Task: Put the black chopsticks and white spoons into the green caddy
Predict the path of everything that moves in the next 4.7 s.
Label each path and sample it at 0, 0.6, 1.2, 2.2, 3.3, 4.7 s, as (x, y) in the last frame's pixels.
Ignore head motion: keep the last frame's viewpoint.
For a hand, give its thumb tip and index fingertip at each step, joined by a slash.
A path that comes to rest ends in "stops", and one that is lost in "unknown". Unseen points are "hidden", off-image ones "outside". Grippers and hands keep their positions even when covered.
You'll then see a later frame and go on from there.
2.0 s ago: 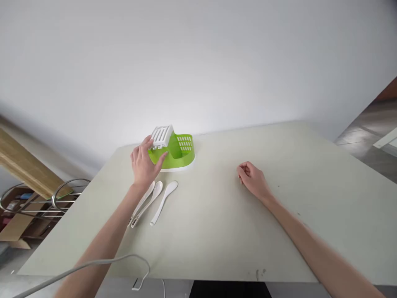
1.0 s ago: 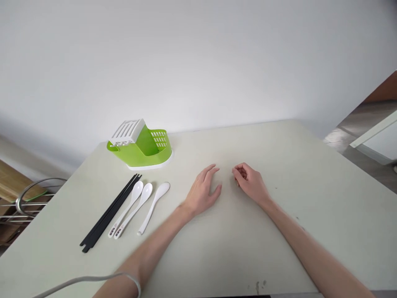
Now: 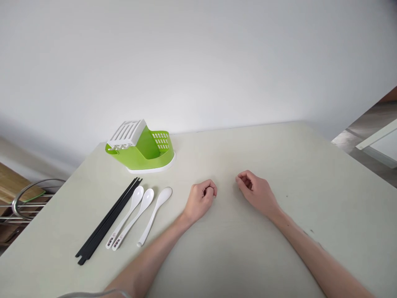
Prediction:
left hand: (210, 192)/(214, 197) (210, 192)/(215, 197) (211, 192)/(216, 198) (211, 193)/(216, 199) (211, 194)/(217, 199) (198, 180)/(192, 162)

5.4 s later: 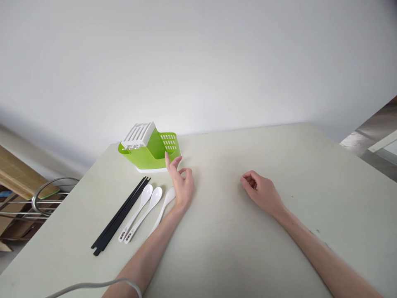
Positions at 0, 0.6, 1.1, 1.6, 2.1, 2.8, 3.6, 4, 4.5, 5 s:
green caddy with white top: (150, 150) (150, 149) (151, 149) (164, 151) (195, 153) (208, 155) (227, 159) (228, 159) (228, 161) (226, 162)
left hand: (188, 170)/(182, 158) (191, 171)/(182, 158) (190, 172)/(184, 158) (198, 176)/(195, 161) (218, 198)/(226, 170) (180, 165)/(176, 156) (188, 165)/(193, 158) (191, 167)/(193, 160) (186, 165)/(193, 162) (190, 167)/(195, 169)
right hand: (242, 179)/(243, 184) (242, 178)/(243, 184) (242, 179)/(244, 184) (242, 179)/(243, 185) (242, 178)/(243, 179) (253, 176)/(255, 167) unknown

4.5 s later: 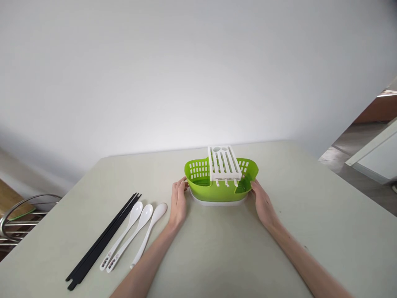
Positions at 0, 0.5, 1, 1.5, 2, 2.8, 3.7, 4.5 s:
white spoon: (124, 233) (124, 233) (124, 233) (124, 233) (124, 233) (124, 233) hidden (225, 205)
white spoon: (132, 237) (132, 237) (132, 237) (132, 237) (132, 237) (132, 237) hidden (240, 208)
white spoon: (148, 233) (148, 233) (148, 233) (148, 233) (148, 233) (148, 233) (149, 236) (254, 218)
left hand: (181, 182)/(188, 179) (185, 184)/(190, 186) (187, 186)/(193, 186) (188, 187)/(192, 186) (187, 188)/(192, 185) (192, 195)/(188, 178) (152, 237)/(155, 211) (239, 233)/(248, 205)
right hand: (252, 180)/(242, 170) (252, 179)/(242, 171) (253, 179)/(243, 172) (254, 179)/(242, 174) (253, 179)/(242, 172) (253, 177)/(244, 167) (263, 180)/(256, 179) (261, 179)/(257, 178)

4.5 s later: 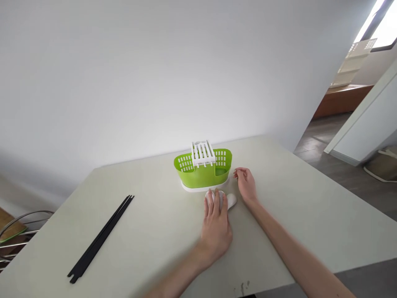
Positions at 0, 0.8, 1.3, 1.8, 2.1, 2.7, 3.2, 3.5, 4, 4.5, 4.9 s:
bundle of black chopsticks: (101, 238) (101, 238) (97, 244) (104, 243) (108, 243) (130, 230) (171, 226) (186, 232) (183, 238) stops
white spoon: (210, 197) (219, 220) stops
white spoon: (221, 197) (230, 215) (230, 215) (230, 215) (236, 218) (234, 220) (240, 221) (239, 230) stops
white spoon: (230, 203) (235, 219) (237, 220) (242, 218) (247, 214) (245, 209) (244, 204) (244, 204) (245, 202) (254, 218) (254, 226)
left hand: (223, 219)/(227, 194) (201, 214)/(204, 206) (135, 212)/(135, 201) (135, 215)/(134, 200) (132, 219)/(130, 199) (138, 225)/(137, 206) (175, 218)/(168, 203) (191, 218)/(181, 200) (172, 215)/(171, 208) (166, 204)/(160, 206) (157, 196)/(149, 201)
right hand: (238, 171)/(236, 170) (250, 184)/(249, 186) (239, 219)/(232, 208) (238, 214)/(238, 212) (238, 213)/(241, 211) (239, 214)/(241, 209) (238, 212)/(238, 202) (238, 211)/(238, 201) (238, 204)/(237, 196) (247, 211)/(250, 214) (249, 218)/(249, 219)

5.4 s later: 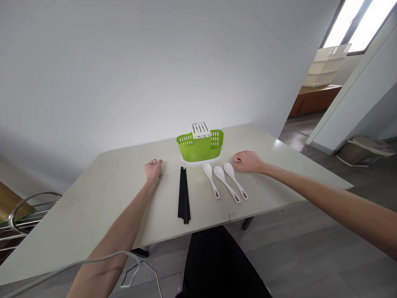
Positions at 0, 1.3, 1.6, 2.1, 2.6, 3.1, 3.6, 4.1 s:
left hand: (162, 161)/(152, 166) (170, 156)/(161, 157) (169, 155)/(160, 157) (170, 157)/(161, 158) (172, 158)/(165, 160) (175, 170)/(166, 172) (177, 173)/(169, 175) (178, 173)/(171, 175)
right hand: (237, 163)/(241, 165) (225, 148)/(239, 149) (224, 146)/(239, 149) (224, 145)/(237, 149) (222, 145)/(234, 151) (222, 146)/(233, 152) stops

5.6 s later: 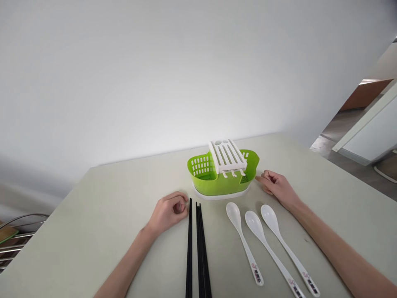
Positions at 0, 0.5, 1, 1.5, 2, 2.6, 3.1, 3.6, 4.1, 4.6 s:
pair of black chopsticks: (189, 251) (190, 251) (159, 223) (153, 196) (134, 199) (160, 202) (185, 226) (190, 231) (189, 234) (187, 233)
left hand: (185, 208)/(179, 212) (189, 213)/(185, 211) (173, 199)/(171, 200) (164, 190)/(165, 188) (126, 185)/(137, 197) (150, 188)/(144, 206) (177, 198)/(168, 220) (184, 200)/(174, 222) stops
right hand: (255, 178)/(272, 183) (255, 177)/(272, 184) (255, 178)/(272, 184) (254, 178)/(271, 184) (255, 179)/(272, 184) (275, 187)/(296, 202) (224, 255)/(220, 276) (227, 266)/(217, 286) (224, 270)/(208, 293) (216, 271)/(208, 295)

